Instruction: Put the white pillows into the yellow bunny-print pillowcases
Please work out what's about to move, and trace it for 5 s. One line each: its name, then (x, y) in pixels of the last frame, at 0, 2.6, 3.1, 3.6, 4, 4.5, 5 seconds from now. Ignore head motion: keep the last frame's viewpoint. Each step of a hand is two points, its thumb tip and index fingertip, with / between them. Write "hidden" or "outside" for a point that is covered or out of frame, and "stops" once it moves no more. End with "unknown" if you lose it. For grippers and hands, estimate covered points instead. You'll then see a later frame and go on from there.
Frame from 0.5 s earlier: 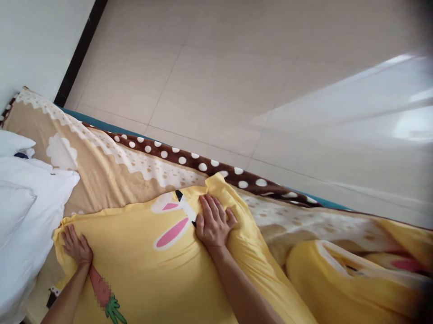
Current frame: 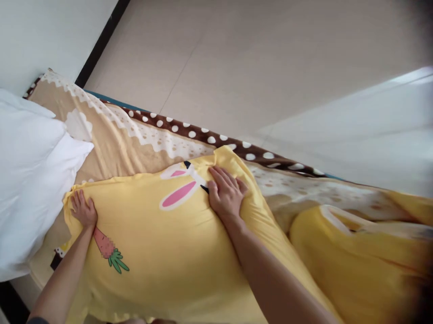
pillow in yellow bunny-print case: (166, 248) hidden outside outside outside outside outside

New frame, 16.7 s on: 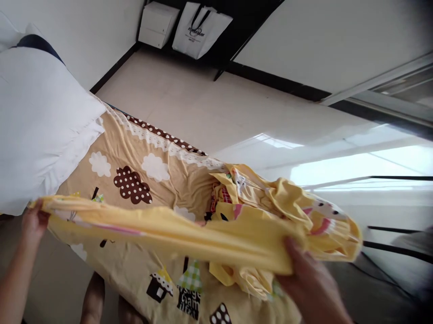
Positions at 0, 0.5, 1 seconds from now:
empty yellow bunny-print pillowcase: (166, 232) (145, 171) (143, 169)
left hand: (36, 196)/(39, 194) (77, 197)/(77, 200) (91, 198)/(92, 200)

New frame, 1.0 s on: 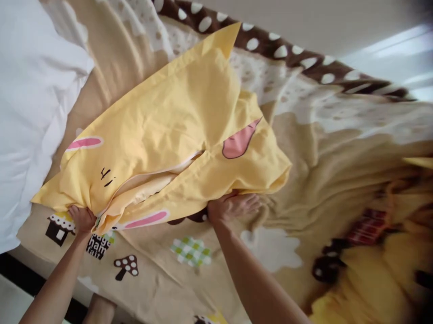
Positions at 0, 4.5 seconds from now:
empty yellow bunny-print pillowcase: (169, 153) (130, 165)
left hand: (86, 211)/(87, 215) (76, 212)/(65, 203)
right hand: (228, 194)/(230, 193) (159, 82)/(163, 61)

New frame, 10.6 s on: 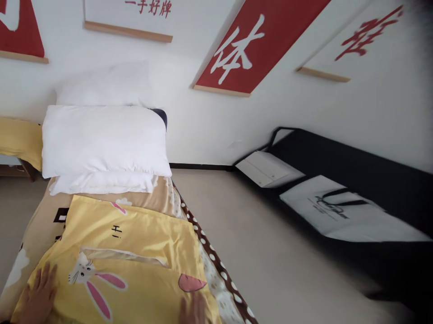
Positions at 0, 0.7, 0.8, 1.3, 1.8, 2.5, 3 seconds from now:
left hand: (51, 285)/(55, 267) (92, 237)/(96, 225) (97, 226)/(102, 217) (98, 215)/(100, 204) (98, 215)/(100, 204) (97, 214)/(99, 204) (82, 219)/(82, 211)

